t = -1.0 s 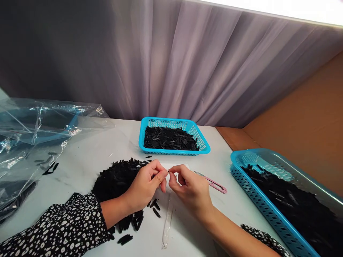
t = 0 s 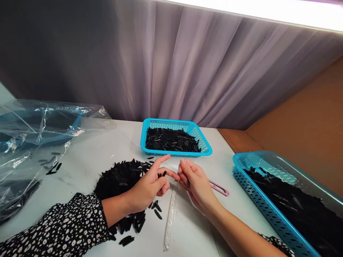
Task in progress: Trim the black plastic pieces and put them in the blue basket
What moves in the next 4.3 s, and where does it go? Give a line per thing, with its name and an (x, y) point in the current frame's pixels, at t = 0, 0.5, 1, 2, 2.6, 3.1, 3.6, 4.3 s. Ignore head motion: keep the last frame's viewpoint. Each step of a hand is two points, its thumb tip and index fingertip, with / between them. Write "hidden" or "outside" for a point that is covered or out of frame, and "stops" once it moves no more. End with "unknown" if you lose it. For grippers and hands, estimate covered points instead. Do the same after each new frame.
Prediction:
small bunch of black plastic pieces: hidden (187, 179) (186, 175) (190, 174) (191, 173) (191, 174) (191, 175) hidden
black plastic piece: hidden hidden hidden hidden (165, 167) (160, 172) (159, 174) (168, 175)
left hand: (173, 177)/(171, 157) (171, 170)/(171, 159) (169, 165)/(172, 164) (164, 160)/(166, 172) (168, 167)/(169, 166) (170, 170)/(168, 172) (174, 171)/(169, 173) (171, 173)/(167, 176)
right hand: (180, 158)/(179, 172) (185, 154)/(172, 168) (170, 170)/(169, 173) (174, 169)/(170, 169) (177, 167)/(172, 168) (177, 169)/(173, 169) (176, 171)/(172, 171) (176, 127)/(174, 129)

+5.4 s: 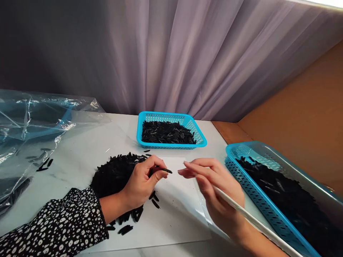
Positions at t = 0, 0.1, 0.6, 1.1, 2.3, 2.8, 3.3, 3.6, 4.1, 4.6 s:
white craft knife: (241, 211) (226, 207) (213, 205) (196, 206) (203, 206) (199, 207) (175, 209) stops
black plastic piece: (166, 171) (166, 171) (166, 172) (165, 172) (164, 172) (167, 173) (165, 170) (165, 170) (166, 170) (163, 164)
left hand: (168, 169)/(165, 173) (168, 170)/(165, 173) (169, 171)/(166, 175) (169, 172)/(165, 175) (169, 172)/(165, 176) (169, 172)/(166, 176) (168, 167)/(164, 171) (167, 168)/(164, 170) (168, 170)/(165, 172) (164, 167)/(162, 160)
right hand: (197, 176)/(182, 168) (185, 178)/(179, 174) (179, 183)/(177, 186) (181, 185)/(173, 186) (180, 183)/(177, 189) (183, 179)/(178, 185) (180, 175)/(173, 182) (177, 172)/(174, 175) (169, 171)/(170, 172) (173, 161)/(168, 158)

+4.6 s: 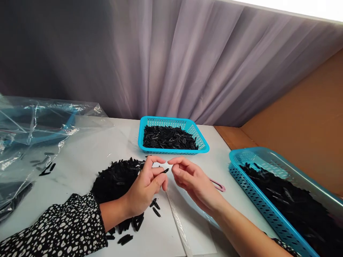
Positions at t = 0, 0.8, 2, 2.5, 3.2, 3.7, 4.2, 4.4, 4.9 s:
black plastic piece: (165, 171) (173, 170) hidden hidden hidden hidden hidden hidden hidden
left hand: (167, 173)/(164, 166) (166, 171)/(166, 165) (169, 168)/(166, 168) (168, 168)/(169, 166) (170, 173)/(162, 175) (150, 170)/(152, 175) (132, 189)/(139, 196) (131, 188)/(143, 198) (165, 162)/(163, 170)
right hand: (175, 168)/(170, 165) (176, 166)/(173, 169) (170, 168)/(174, 179) (175, 165)/(171, 167) (175, 163)/(174, 174) (174, 166)/(173, 170) (177, 166)/(174, 167) (178, 167)/(174, 167) (181, 166)/(184, 175)

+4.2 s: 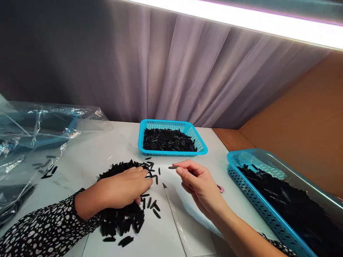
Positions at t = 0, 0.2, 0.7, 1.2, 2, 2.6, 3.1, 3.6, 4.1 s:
handful of black plastic pieces: hidden hidden (155, 177) (158, 179) (160, 173) (153, 169) (152, 179) (151, 171) (153, 171)
left hand: (132, 191)/(139, 197) (131, 190)/(144, 199) (165, 163)/(162, 172) (163, 166)/(166, 170) (171, 174)/(173, 166) (169, 169)/(171, 165) (164, 163)/(171, 162) (166, 163)/(165, 165) (168, 169)/(164, 168)
right hand: (175, 167)/(173, 168) (176, 168)/(173, 168) (180, 167)/(183, 176) (168, 172)/(165, 173) (178, 163)/(183, 178) (181, 160)/(180, 175) (172, 168)/(169, 169) (174, 168)/(171, 166) (172, 166)/(170, 174)

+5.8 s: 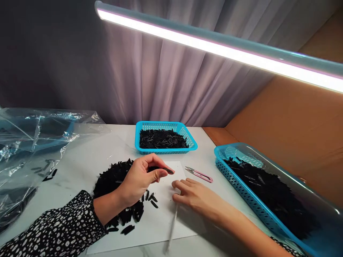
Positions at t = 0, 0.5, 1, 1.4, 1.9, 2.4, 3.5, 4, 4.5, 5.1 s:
white craft knife: (174, 218) (241, 206) (222, 210) (220, 210) (196, 210) (230, 206) (213, 208) (196, 210) (224, 205) (213, 206)
handful of black plastic pieces: (154, 169) (153, 168) (152, 168) (152, 169) (151, 170) (151, 169) (152, 171) (151, 176) (150, 171) (150, 171)
left hand: (172, 170)/(167, 170) (169, 167)/(167, 168) (168, 167)/(165, 168) (168, 169)/(166, 170) (167, 169)/(165, 171) (167, 168)/(168, 168) (166, 168)/(168, 171) (166, 170)/(169, 178) (168, 171)/(167, 172) (170, 170)/(167, 170)
right hand: (178, 195)/(180, 203) (184, 175)/(176, 171) (176, 177)/(174, 182) (176, 176)/(173, 180) (175, 179)/(169, 186) (183, 171)/(181, 176) (180, 178)/(177, 188) (178, 179)/(170, 187) (186, 167)/(182, 171) (187, 172)/(188, 186)

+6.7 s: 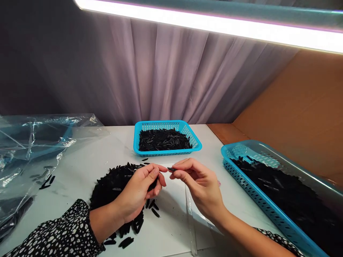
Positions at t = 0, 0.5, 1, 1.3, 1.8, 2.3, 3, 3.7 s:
handful of black plastic pieces: (152, 184) (149, 179) (149, 169) (152, 179) (151, 172) (149, 171) (151, 177) (150, 175)
left hand: (164, 166)/(166, 173) (157, 162)/(161, 162) (160, 165)/(160, 162) (164, 175)/(164, 163) (160, 167)/(159, 164) (161, 167)/(163, 167) (164, 176)/(162, 169) (162, 168)/(162, 168)
right hand: (174, 170)/(175, 172) (168, 173)/(162, 164) (171, 177)/(166, 164) (165, 167)/(164, 173) (170, 169)/(166, 166) (171, 169)/(168, 166) (166, 171)/(170, 181) (168, 171)/(165, 168)

